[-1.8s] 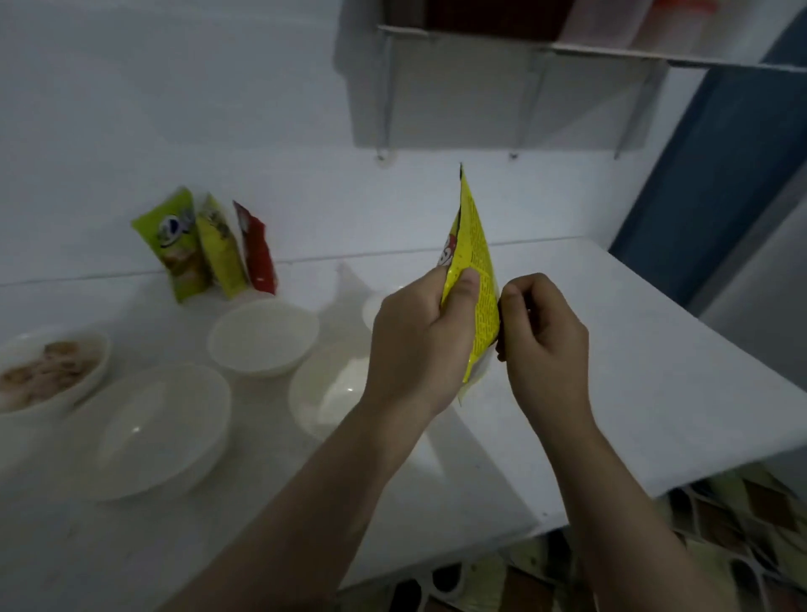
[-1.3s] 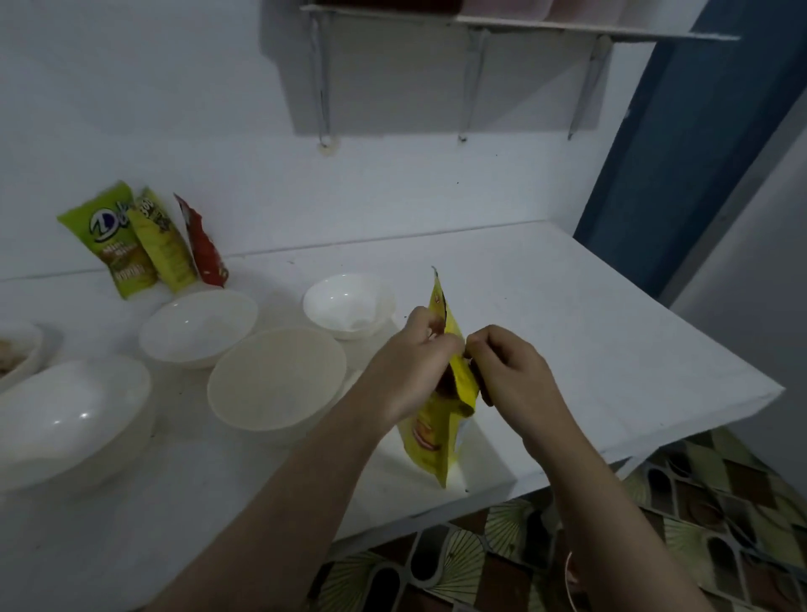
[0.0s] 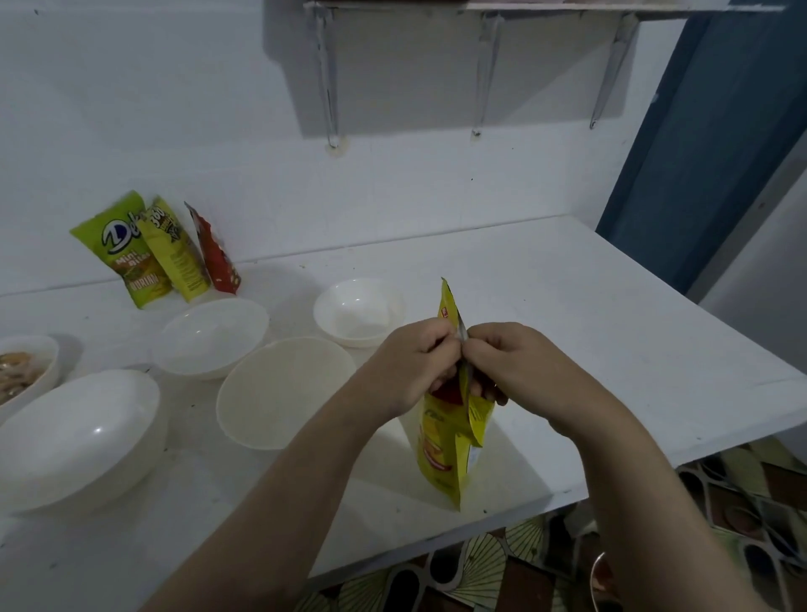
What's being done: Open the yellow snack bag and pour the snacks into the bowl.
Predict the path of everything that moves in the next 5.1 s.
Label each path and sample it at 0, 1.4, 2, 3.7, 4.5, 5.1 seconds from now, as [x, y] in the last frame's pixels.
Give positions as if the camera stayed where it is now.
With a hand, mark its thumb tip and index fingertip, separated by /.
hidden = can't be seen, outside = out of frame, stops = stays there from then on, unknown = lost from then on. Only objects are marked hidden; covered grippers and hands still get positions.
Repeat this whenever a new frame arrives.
yellow Nabati snack bag: [454, 406] [462, 331] [473, 330] [69, 235] [78, 271] [101, 278]
left hand: [453, 341]/[441, 361] [417, 288]/[417, 301] [428, 308]/[429, 308] [34, 240]/[85, 228] outside/[13, 270] outside/[9, 272]
right hand: [465, 347]/[471, 379] [521, 288]/[521, 320] [507, 341]/[513, 356] [91, 224]/[154, 244] [146, 216]/[137, 217] [196, 256]/[190, 257]

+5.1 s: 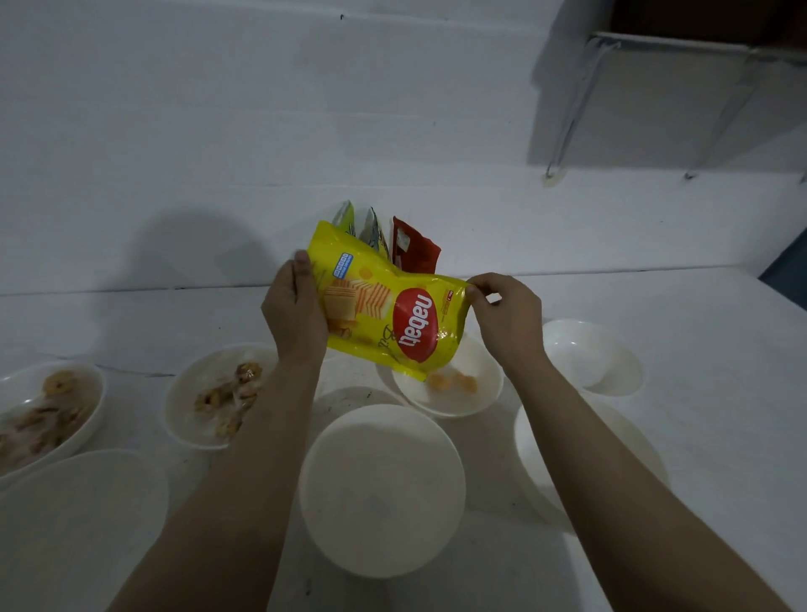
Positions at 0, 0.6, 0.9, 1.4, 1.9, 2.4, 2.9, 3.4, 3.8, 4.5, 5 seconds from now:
yellow Nabati snack bag: [385, 305] [387, 307] [382, 304] [365, 294] [368, 294] [372, 287] [366, 289] [387, 293] [518, 296] [590, 299] [599, 288]
left hand: [299, 256]/[310, 292] [303, 247]/[311, 286] [296, 247]/[304, 285] [273, 247]/[285, 288] [275, 247]/[289, 289] [274, 243]/[288, 284] [265, 251]/[283, 291] [270, 263]/[308, 295] [429, 263]/[453, 288] [552, 236]/[557, 276] [560, 229]/[558, 270]
right hand: [472, 291]/[463, 290] [477, 299]/[465, 298] [473, 288]/[460, 285] [456, 270]/[444, 268] [461, 264]/[448, 263] [462, 258]/[450, 257] [459, 251]/[444, 250] [479, 242]/[460, 243] [602, 252]/[586, 254] [649, 297]/[634, 301] [659, 291]/[644, 294]

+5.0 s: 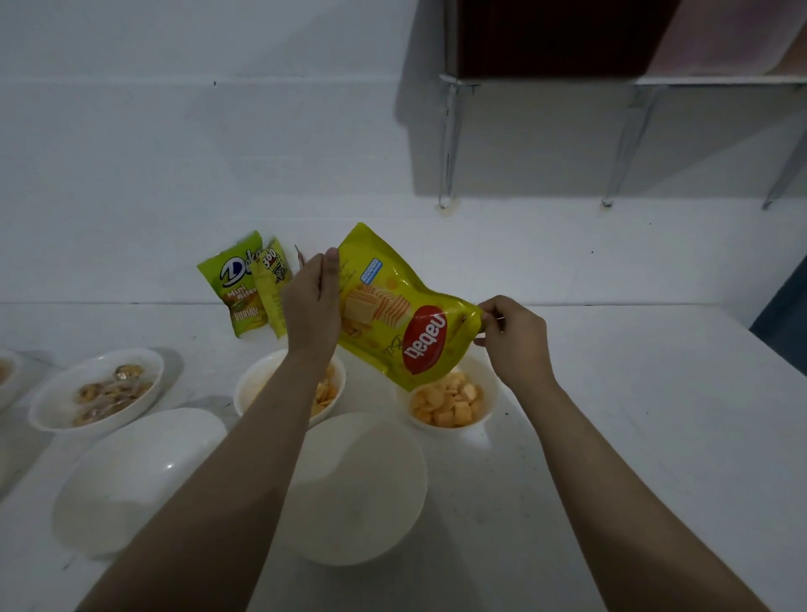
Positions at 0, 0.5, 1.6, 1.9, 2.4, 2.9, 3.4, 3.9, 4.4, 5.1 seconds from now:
yellow Nabati snack bag: [401, 310] [398, 311] [439, 302] [440, 308] [442, 321] [438, 321] [450, 305] [455, 304] [439, 305] [378, 274]
left hand: [331, 251]/[333, 290] [343, 264]/[335, 289] [417, 293]/[416, 272] [423, 285]/[420, 261] [411, 277]/[418, 272] [395, 266]/[413, 271] [416, 321]/[422, 309] [413, 303]/[422, 293] [385, 254]/[402, 250] [306, 268]/[324, 260]
right hand: [493, 318]/[476, 321] [482, 315]/[464, 314] [509, 303]/[487, 289] [495, 289]/[486, 274] [496, 267]/[489, 256] [477, 267]/[473, 272] [497, 250]/[492, 257] [491, 239]/[489, 254] [441, 313]/[454, 304] [421, 332]/[414, 324]

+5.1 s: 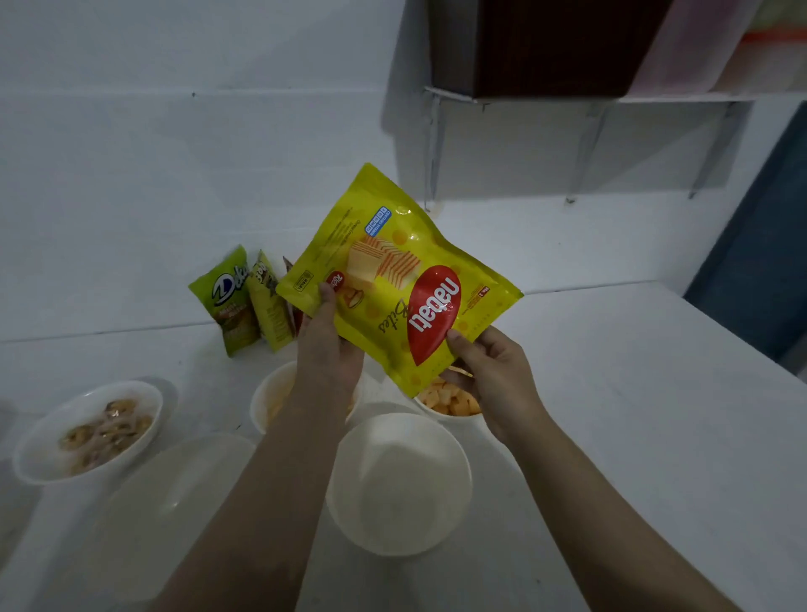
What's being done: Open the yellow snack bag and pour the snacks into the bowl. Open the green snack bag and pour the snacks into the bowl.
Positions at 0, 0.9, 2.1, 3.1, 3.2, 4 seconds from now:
yellow Nabati snack bag: [397, 280] outside outside hidden hidden hidden
left hand: [332, 280]/[339, 270] outside outside [551, 380]/[571, 361] [401, 354]/[404, 341] [216, 272]/[220, 275]
right hand: [453, 331]/[444, 323] outside outside [643, 374]/[618, 398] [484, 344]/[468, 365] [249, 238]/[253, 258]

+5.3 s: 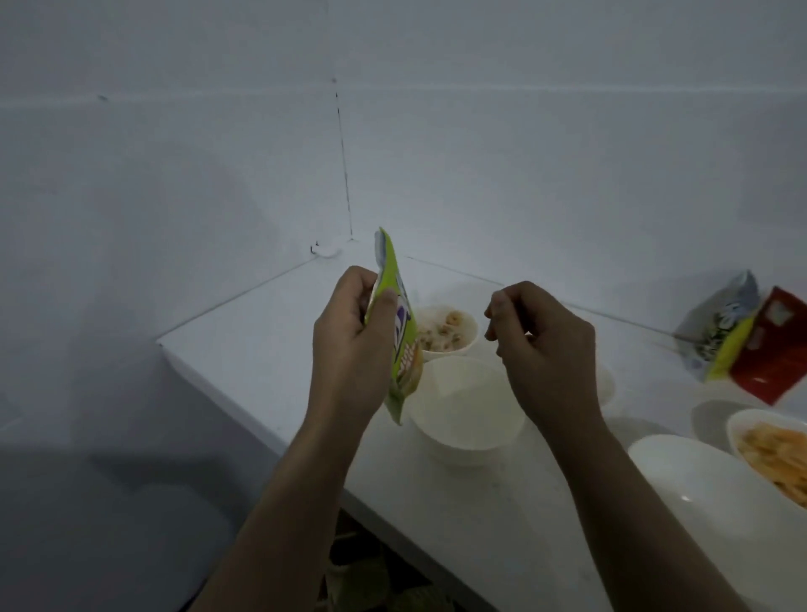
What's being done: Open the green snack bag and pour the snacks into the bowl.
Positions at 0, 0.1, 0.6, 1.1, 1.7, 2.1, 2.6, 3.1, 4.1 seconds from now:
green snack bag: [397, 328] [367, 326] [364, 374] [369, 379] [359, 368] [344, 367] [349, 324] [360, 301] [409, 317]
left hand: [382, 286]/[389, 303] [352, 282]/[353, 299] [364, 325]/[358, 337] [373, 321]/[386, 337] [351, 309]/[352, 330] [350, 305]/[330, 321] [312, 286]/[287, 301] [328, 310]/[335, 311] [380, 280]/[408, 294]
right hand: [503, 298]/[491, 319] [458, 296]/[449, 315] [379, 318]/[375, 337] [375, 310]/[372, 337] [367, 314]/[359, 335] [345, 331]/[342, 343] [367, 307]/[352, 321] [340, 271]/[347, 298] [414, 273]/[419, 310]

